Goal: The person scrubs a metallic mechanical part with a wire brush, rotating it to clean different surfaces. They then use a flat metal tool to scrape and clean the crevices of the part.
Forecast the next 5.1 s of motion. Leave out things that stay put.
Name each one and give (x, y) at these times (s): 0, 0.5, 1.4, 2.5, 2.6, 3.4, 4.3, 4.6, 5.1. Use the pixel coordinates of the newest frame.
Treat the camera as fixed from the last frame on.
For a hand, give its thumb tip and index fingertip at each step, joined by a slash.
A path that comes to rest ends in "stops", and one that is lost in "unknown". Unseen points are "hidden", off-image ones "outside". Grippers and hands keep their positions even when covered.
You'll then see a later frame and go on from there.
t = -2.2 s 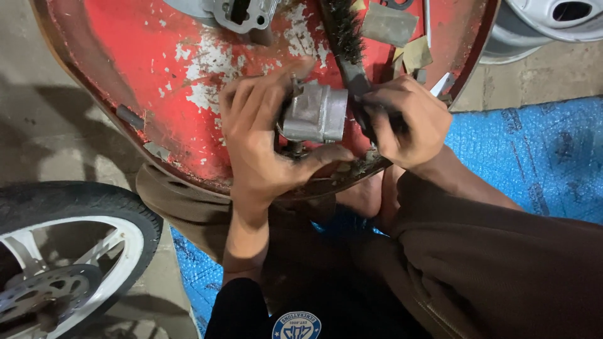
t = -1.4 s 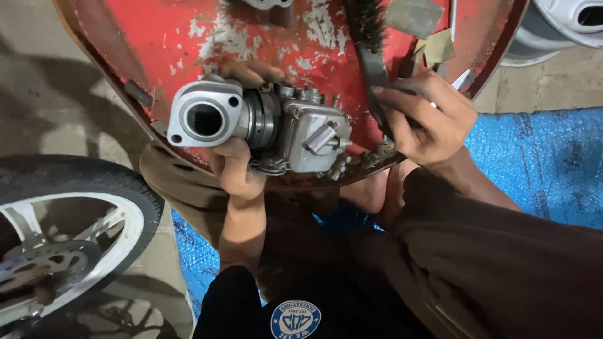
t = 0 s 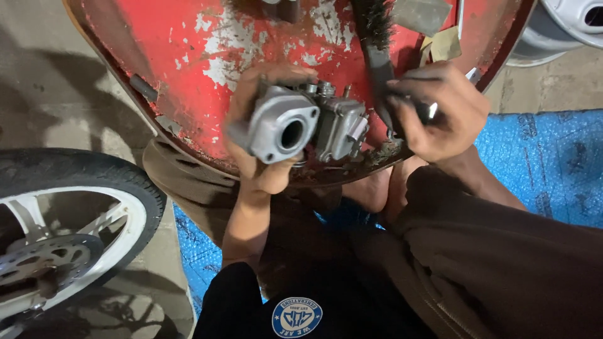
silver carburetor with intake flange: (300, 126) (321, 120) (333, 114) (337, 109) (336, 108) (335, 109) (333, 106) (333, 105) (331, 102)
small dark piece of sandpaper: (389, 91) (380, 103) (368, 101) (378, 97) (376, 92) (385, 89) (373, 104) (369, 108) (368, 105)
left hand: (300, 158)/(283, 75) (336, 146)/(325, 77) (358, 138)/(342, 71) (360, 131)/(339, 70) (360, 134)/(341, 70) (360, 133)/(339, 68) (361, 134)/(335, 64) (358, 132)/(334, 67) (359, 129)/(332, 65)
right hand: (393, 99)/(396, 83) (382, 110)/(389, 102) (367, 116)/(370, 96) (389, 99)/(394, 90) (388, 105)/(389, 93) (386, 93)/(390, 83) (378, 114)/(384, 102) (372, 122)/(374, 115) (373, 125)/(366, 110)

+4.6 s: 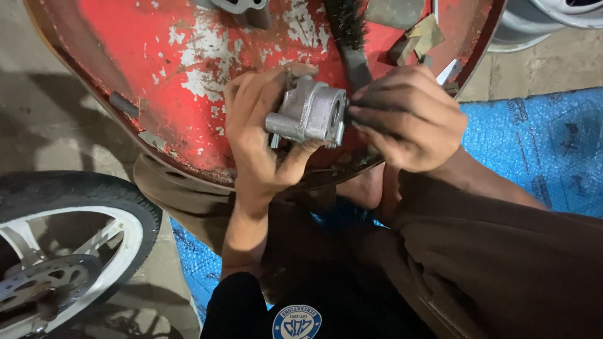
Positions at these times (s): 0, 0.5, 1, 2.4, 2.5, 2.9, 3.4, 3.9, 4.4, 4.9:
silver carburetor with intake flange: (309, 112) (307, 109) (309, 110) (311, 115) (311, 114) (312, 115) (312, 114) (314, 115) (285, 118) (240, 138)
small dark piece of sandpaper: (350, 111) (347, 109) (351, 104) (351, 115) (352, 104) (351, 115) (351, 116) (385, 90) (376, 89) (371, 100)
left hand: (336, 139)/(308, 74) (337, 135)/(306, 72) (336, 136)/(304, 71) (340, 142)/(313, 76) (338, 141)/(312, 75) (338, 142)/(314, 77) (339, 141)/(313, 74) (339, 140)/(310, 77) (300, 137)/(275, 83) (207, 155)/(207, 98)
right hand: (353, 124)/(355, 117) (354, 128)/(345, 114) (363, 123)/(349, 108) (348, 128)/(348, 122) (355, 123)/(351, 114) (354, 130)/(348, 120) (354, 128)/(349, 121) (390, 94)/(392, 85) (381, 93)/(380, 80) (377, 95)/(373, 95)

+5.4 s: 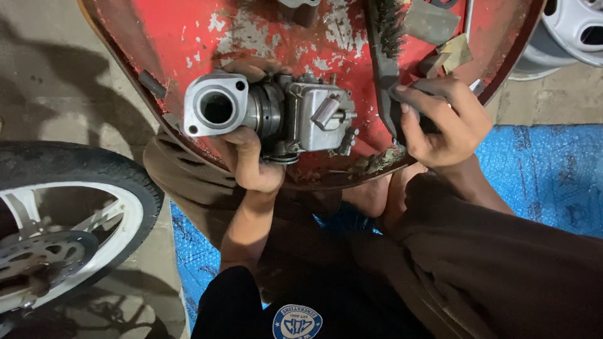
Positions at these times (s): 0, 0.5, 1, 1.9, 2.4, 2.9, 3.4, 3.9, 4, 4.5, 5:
silver carburetor with intake flange: (273, 115) (266, 108) (318, 112) (340, 129) (341, 129) (339, 129) (343, 128) (344, 131) stops
small dark piece of sandpaper: (396, 95) (392, 95) (391, 93) (382, 125) (383, 126) (385, 126) (388, 121) (390, 121) (396, 106) stops
left hand: (231, 137)/(245, 72) (230, 134)/(222, 102) (326, 118)/(283, 103) (352, 137)/(304, 143) (356, 137)/(305, 144) (354, 137)/(304, 143) (357, 136)/(308, 144) stops
right hand: (406, 99)/(397, 93) (402, 96)/(393, 93) (399, 106)/(398, 89) (386, 129)/(378, 125) (391, 137)/(382, 126) (395, 136)/(386, 128) (401, 128)/(391, 121) (401, 131)/(393, 121) (408, 135)/(395, 114) (404, 125)/(396, 114) (404, 121)/(398, 116)

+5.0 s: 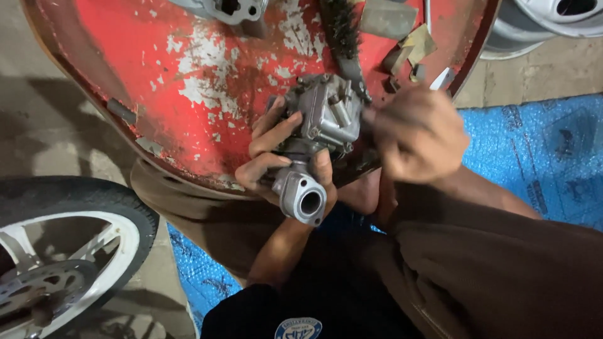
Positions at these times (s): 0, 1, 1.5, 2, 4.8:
silver carburetor with intake flange: (315, 142) (317, 142) (315, 140) (313, 142) (328, 133)
right hand: (378, 124)/(369, 121) (374, 131)/(367, 125) (375, 133)/(367, 124) (357, 148)/(361, 110) (349, 145)/(363, 94)

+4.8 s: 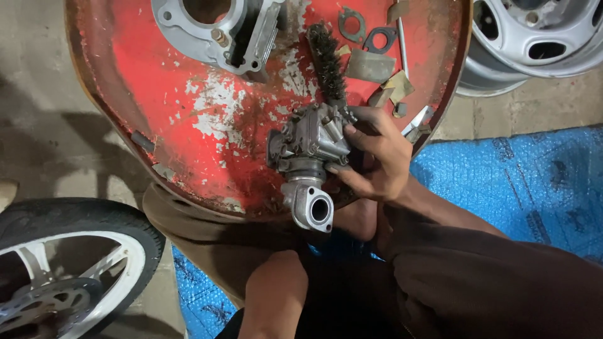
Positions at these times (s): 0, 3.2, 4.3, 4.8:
silver carburetor with intake flange: (311, 158) (310, 164) (294, 157) (296, 159)

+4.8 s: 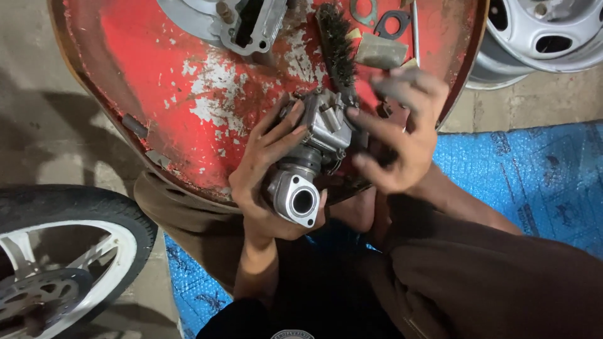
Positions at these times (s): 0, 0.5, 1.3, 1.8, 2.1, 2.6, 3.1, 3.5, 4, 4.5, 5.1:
silver carburetor with intake flange: (310, 153) (306, 153) (299, 157) (299, 157) (303, 160) (305, 159) (305, 160) stops
small dark piece of sandpaper: hidden hidden hidden hidden hidden hidden hidden (350, 142) (351, 143) (386, 120) (353, 118)
left hand: (329, 192)/(307, 133) (322, 192)/(301, 132) (312, 198)/(290, 138) (314, 197)/(291, 137) (321, 201)/(299, 140) (324, 198)/(302, 143) (324, 199)/(302, 144) (322, 200)/(300, 145) (320, 202)/(301, 146) (318, 203)/(296, 148) (317, 205)/(294, 153)
right hand: (349, 157)/(347, 113) (347, 158)/(344, 110) (336, 181)/(336, 135) (349, 181)/(339, 130) (346, 172)/(346, 134) (345, 153)/(348, 134) (354, 132)/(348, 125) (342, 141)/(344, 146) (349, 144)/(350, 143) (392, 120)/(391, 115) (354, 134)/(357, 118)

